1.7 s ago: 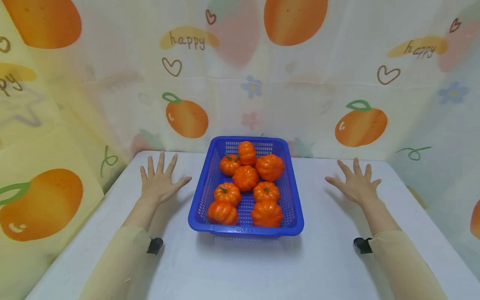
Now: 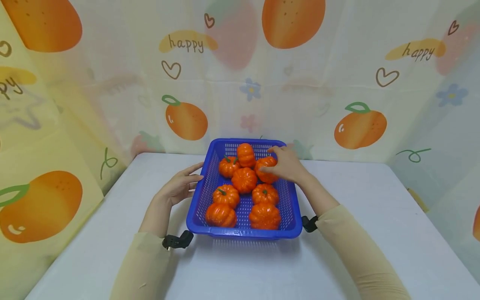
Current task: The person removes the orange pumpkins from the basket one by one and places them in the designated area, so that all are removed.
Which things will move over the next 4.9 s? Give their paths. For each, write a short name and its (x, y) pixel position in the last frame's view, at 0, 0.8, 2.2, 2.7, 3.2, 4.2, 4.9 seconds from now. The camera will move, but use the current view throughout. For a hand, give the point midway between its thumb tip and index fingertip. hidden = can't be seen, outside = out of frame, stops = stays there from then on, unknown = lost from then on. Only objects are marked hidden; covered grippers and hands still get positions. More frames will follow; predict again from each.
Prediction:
small orange pumpkin: (266, 169) (268, 163) (314, 157) (313, 162) (311, 166) hidden (309, 166)
right hand: (260, 160) (263, 159) (310, 159) (309, 164) (310, 161) (280, 163) (253, 202)

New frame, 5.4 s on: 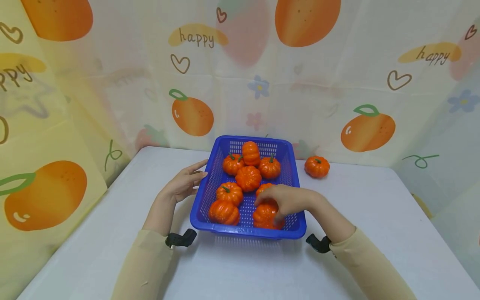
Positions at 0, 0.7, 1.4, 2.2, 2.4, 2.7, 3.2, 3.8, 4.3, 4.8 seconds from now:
small orange pumpkin: (267, 217) (267, 213) (268, 188) (303, 152) (317, 148) (340, 145) (353, 159) (347, 166) stops
right hand: (260, 213) (263, 213) (262, 188) (300, 147) (314, 142) (334, 141) (349, 155) (346, 165) (348, 164) (350, 148)

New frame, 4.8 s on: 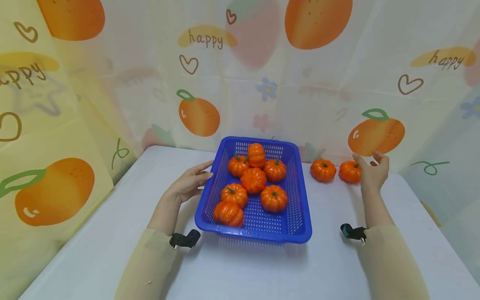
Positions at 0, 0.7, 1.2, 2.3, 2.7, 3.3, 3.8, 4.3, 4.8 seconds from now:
small orange pumpkin: (228, 214) (228, 214) (228, 214) (232, 214) (231, 213) (235, 214) (248, 206) (284, 179) (337, 155)
right hand: (358, 152) (299, 155) (247, 184) (227, 216) (227, 215) (229, 213) (245, 205) (281, 178) (336, 155)

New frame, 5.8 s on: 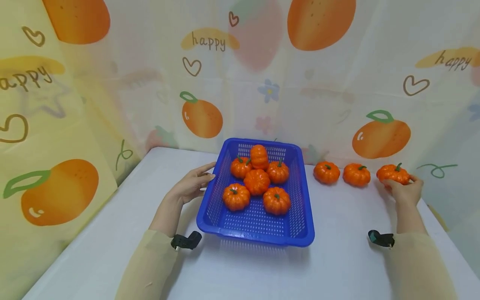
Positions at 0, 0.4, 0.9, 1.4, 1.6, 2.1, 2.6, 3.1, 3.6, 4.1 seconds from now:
small orange pumpkin: (277, 201) (277, 201) (277, 201) (277, 201) (277, 201) (277, 201) (277, 201) (277, 201) (268, 207) (265, 210)
right hand: (394, 176) (392, 181) (393, 182) (388, 162) (372, 151) (323, 143) (282, 166) (264, 188) (261, 207) (258, 211)

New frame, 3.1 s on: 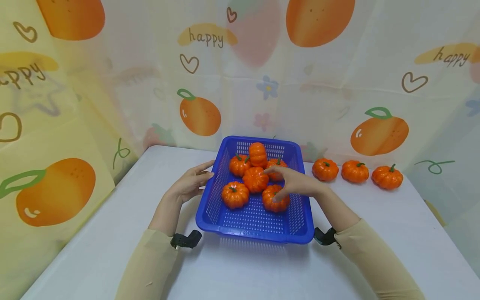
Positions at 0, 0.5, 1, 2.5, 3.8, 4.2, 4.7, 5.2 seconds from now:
small orange pumpkin: (275, 199) (267, 205) (265, 208) (279, 177) (331, 175) (334, 182) (328, 191) (327, 194)
right hand: (263, 186) (261, 205) (257, 209) (275, 175) (328, 171) (330, 177) (325, 188) (323, 190)

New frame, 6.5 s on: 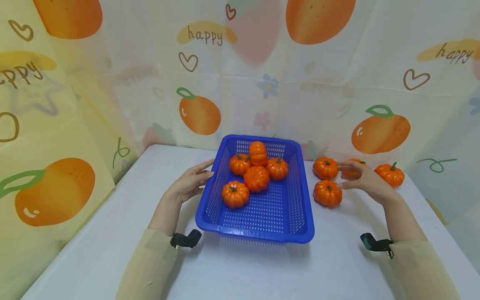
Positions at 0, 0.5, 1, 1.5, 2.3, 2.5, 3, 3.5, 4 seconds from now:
small orange pumpkin: (235, 194) (235, 194) (235, 194) (235, 194) (234, 198) (234, 200) (235, 201) (234, 185) (249, 156)
right hand: (331, 173) (298, 148) (246, 155) (229, 177) (229, 197) (229, 199) (231, 200) (229, 184) (242, 155)

